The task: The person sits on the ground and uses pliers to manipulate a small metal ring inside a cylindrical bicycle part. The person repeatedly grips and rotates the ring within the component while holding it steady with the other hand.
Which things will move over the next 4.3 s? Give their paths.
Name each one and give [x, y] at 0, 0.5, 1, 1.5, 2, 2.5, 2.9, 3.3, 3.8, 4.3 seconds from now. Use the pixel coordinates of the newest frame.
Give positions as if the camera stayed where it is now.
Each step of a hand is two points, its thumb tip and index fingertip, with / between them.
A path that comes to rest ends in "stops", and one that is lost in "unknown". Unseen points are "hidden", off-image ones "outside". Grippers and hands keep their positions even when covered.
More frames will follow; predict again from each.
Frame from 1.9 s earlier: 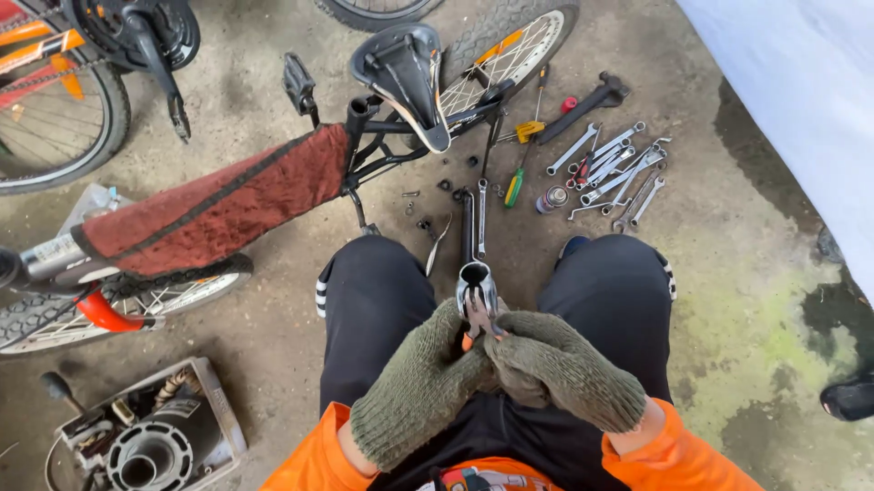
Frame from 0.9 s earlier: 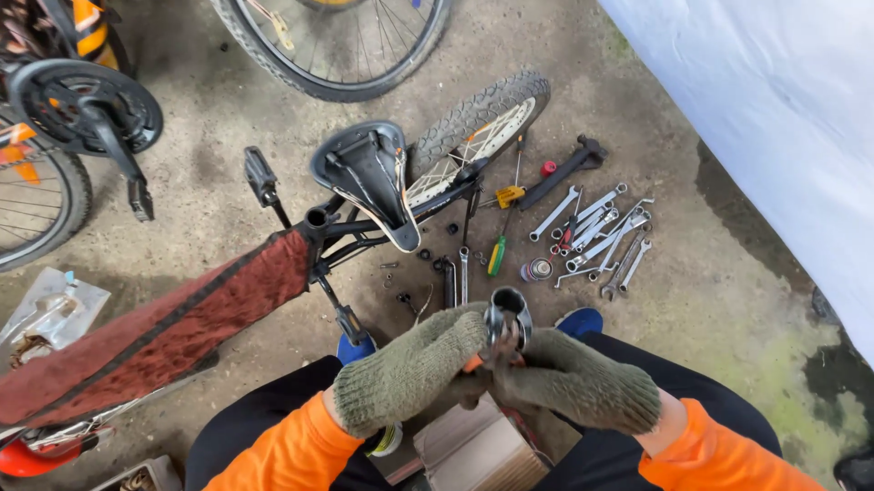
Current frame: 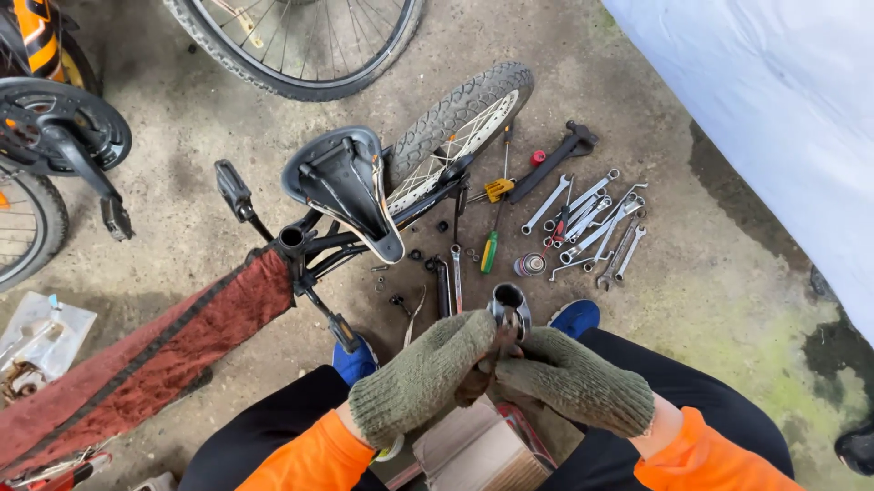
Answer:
orange-handled pliers: [504, 353] [515, 378] [503, 346] [512, 348] [521, 311] [516, 338] [505, 313] [521, 296] [491, 307] [503, 305]
cylindrical metal seat clamp: [509, 306] [520, 337] [508, 301] [519, 307] [523, 267] [513, 289] [495, 274] [457, 243] [466, 245] [470, 247]
left hand: [488, 315]/[508, 349] [505, 348]/[495, 394] [499, 306]/[490, 367] [494, 307]/[479, 371] [514, 313]/[520, 329] [508, 323]/[513, 241] [503, 296]/[498, 253] [447, 246]/[453, 216] [442, 241]/[449, 233] [456, 242]/[459, 245]
right hand: [503, 375]/[490, 375] [523, 415]/[502, 394] [502, 368]/[491, 377] [514, 377]/[515, 385] [521, 322]/[521, 334] [531, 349]/[543, 364] [475, 350]/[482, 286] [504, 324]/[511, 311] [477, 339]/[482, 328] [496, 318]/[494, 338]

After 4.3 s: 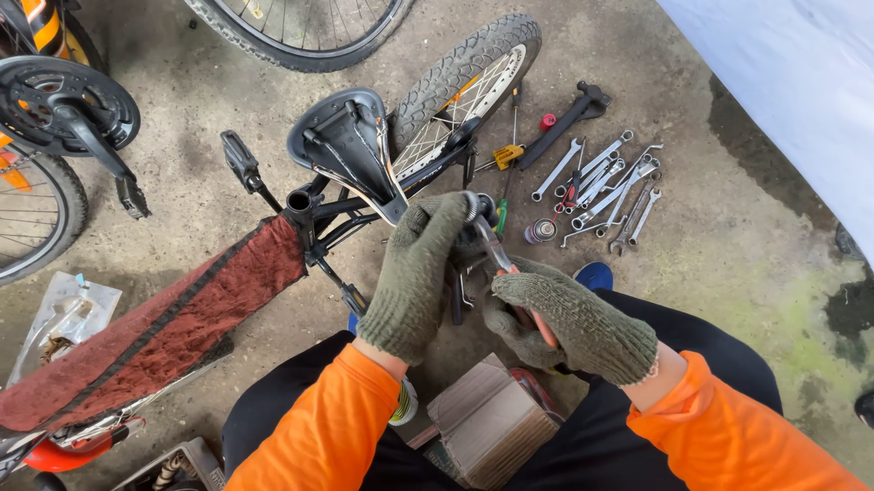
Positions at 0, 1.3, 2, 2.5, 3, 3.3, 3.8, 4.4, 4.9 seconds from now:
orange-handled pliers: [508, 269] [519, 267] [516, 268] [512, 268] [539, 266] [536, 269] [533, 275] [534, 286] [532, 260]
cylindrical metal seat clamp: [474, 210] [496, 218] [480, 216] [476, 210] [479, 247] [481, 249] [482, 243] [489, 260] [479, 231]
left hand: [459, 205]/[463, 209] [506, 238]/[500, 187] [467, 227]/[472, 184] [464, 223]/[464, 177] [482, 284]/[502, 223] [480, 288]/[507, 226] [484, 282]/[506, 222] [492, 297]/[509, 239] [486, 243]/[491, 206]
right hand: [502, 282]/[500, 301] [509, 302]/[502, 291] [514, 304]/[524, 319] [499, 299]/[505, 307] [535, 277]/[525, 225] [533, 281]/[516, 223] [525, 283]/[525, 241] [530, 297]/[516, 249] [534, 281]/[526, 229]

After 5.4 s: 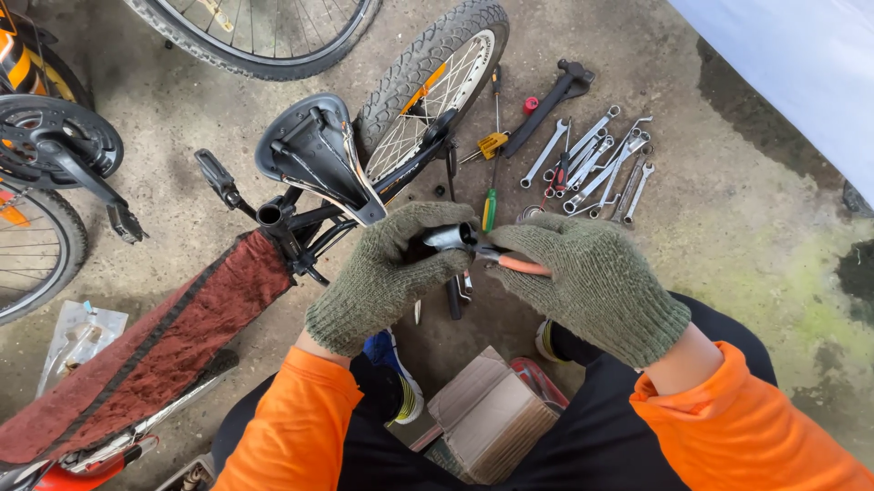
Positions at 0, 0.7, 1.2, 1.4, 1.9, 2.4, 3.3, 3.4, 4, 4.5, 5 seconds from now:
cylindrical metal seat clamp: [451, 237] [454, 241] [455, 247] [453, 242] [450, 222] [434, 210] [460, 230] [458, 230] [455, 224] [458, 226] [464, 237]
left hand: [459, 269]/[466, 219] [470, 266]/[473, 222] [470, 274]/[475, 233] [469, 270]/[476, 228] [457, 238]/[461, 198] [432, 208]/[432, 174] [466, 245]/[474, 205] [469, 247]/[476, 205] [468, 242]/[471, 199] [470, 247]/[472, 205] [473, 258]/[481, 213]
right hand: [507, 275]/[493, 237] [504, 283]/[500, 259] [501, 279]/[496, 249] [501, 276]/[497, 245] [488, 274]/[493, 239] [502, 272]/[507, 250] [504, 268]/[494, 224] [504, 268]/[496, 225] [500, 266]/[505, 222] [500, 272]/[508, 232] [517, 286]/[498, 247]

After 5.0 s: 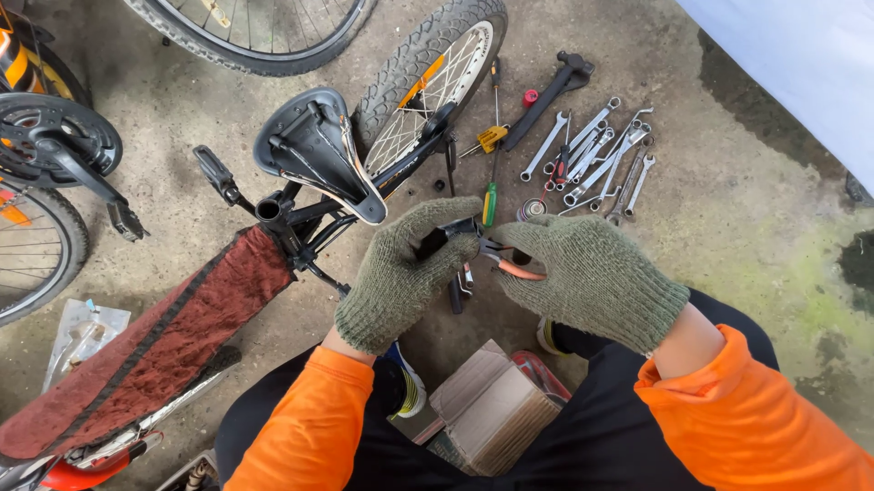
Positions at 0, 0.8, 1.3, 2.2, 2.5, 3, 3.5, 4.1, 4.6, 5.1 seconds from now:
orange-handled pliers: [508, 258] [477, 257] [476, 266] [487, 268] [478, 268] [485, 255] [508, 253] [498, 248] [485, 249] [441, 331]
cylindrical metal seat clamp: [462, 230] [437, 227] [457, 237] [470, 250] [466, 245] [458, 233] [470, 220] [459, 209] [446, 206] [413, 286]
left hand: [470, 252]/[478, 207] [424, 195]/[430, 167] [409, 174]/[449, 198] [453, 183]/[477, 219] [431, 179]/[462, 219] [445, 176]/[471, 212] [472, 196]/[470, 167] [483, 200]/[486, 178] [471, 212]/[446, 138] [394, 301]/[397, 230]
right hand: [515, 280]/[495, 241] [477, 267]/[482, 233] [472, 271]/[480, 248] [474, 286]/[482, 265] [473, 273]/[488, 251] [463, 284]/[484, 242] [488, 258]/[501, 284] [485, 237]/[493, 276] [468, 241]/[482, 274] [422, 326]/[430, 351]

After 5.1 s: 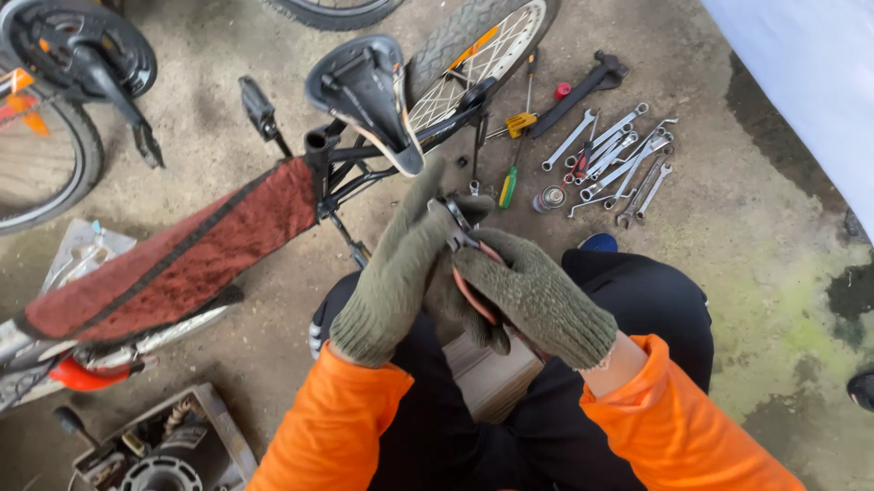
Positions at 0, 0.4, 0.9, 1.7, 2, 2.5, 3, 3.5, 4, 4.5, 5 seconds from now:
orange-handled pliers: [472, 263] [417, 378] [399, 368] [379, 346] [376, 342] [381, 338] [393, 325] [391, 336] [373, 356] [368, 354] [387, 334]
cylindrical metal seat clamp: [452, 218] [390, 345] [367, 343] [360, 312] [355, 315] [353, 314] [358, 308] [352, 325] [357, 320] [354, 320] [360, 309]
left hand: [437, 224]/[441, 167] [395, 367]/[389, 319] [368, 355]/[350, 311] [354, 299]/[360, 280] [340, 301]/[355, 286] [340, 304]/[354, 288] [347, 300]/[362, 286] [339, 314]/[357, 293] [369, 382]/[328, 327] [372, 381]/[325, 329] [375, 336]/[355, 276]
right hand: [457, 255]/[459, 282] [404, 371]/[398, 397] [382, 367]/[388, 385] [366, 342]/[379, 368] [362, 345]/[376, 360] [374, 332]/[374, 352] [390, 323]/[388, 321] [393, 329]/[385, 315] [382, 342]/[361, 362] [383, 346]/[368, 359] [395, 317]/[392, 347]

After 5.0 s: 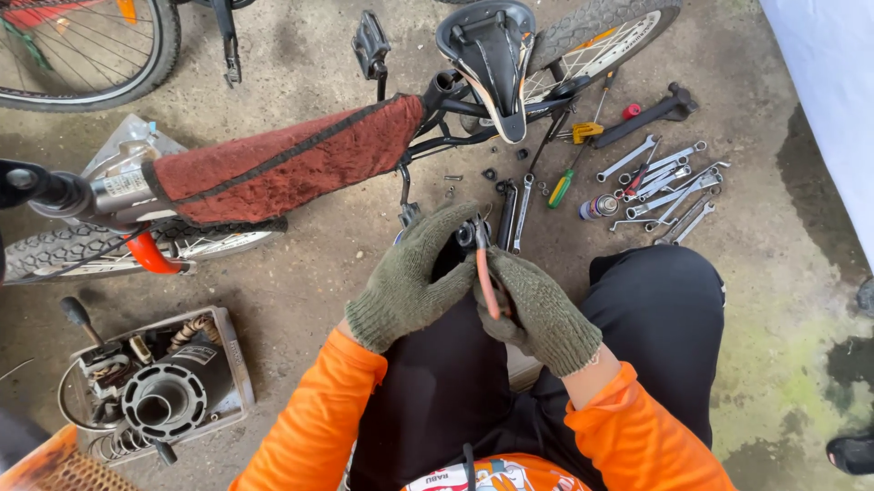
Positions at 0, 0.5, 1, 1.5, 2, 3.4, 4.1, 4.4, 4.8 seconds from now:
orange-handled pliers: [485, 269] [504, 254] [514, 260] [508, 271] [504, 268] [496, 270] [498, 272] [471, 301] [505, 280]
cylindrical metal seat clamp: [471, 236] [479, 237] [477, 232] [479, 236] [478, 234] [461, 254] [465, 256] [467, 262] [458, 242]
left hand: [479, 265]/[474, 203] [488, 258]/[482, 204] [480, 252]/[472, 191] [482, 259]/[477, 194] [480, 255]/[475, 195] [489, 272]/[482, 203] [493, 268]/[482, 245] [491, 269]/[483, 251] [487, 227]/[485, 198]
right hand: [495, 255]/[489, 282] [489, 264]/[495, 276] [501, 275]/[502, 273] [507, 293]/[518, 277] [505, 293]/[520, 277] [505, 283]/[505, 243] [502, 289]/[510, 273] [477, 321]/[480, 302] [506, 318]/[504, 273]

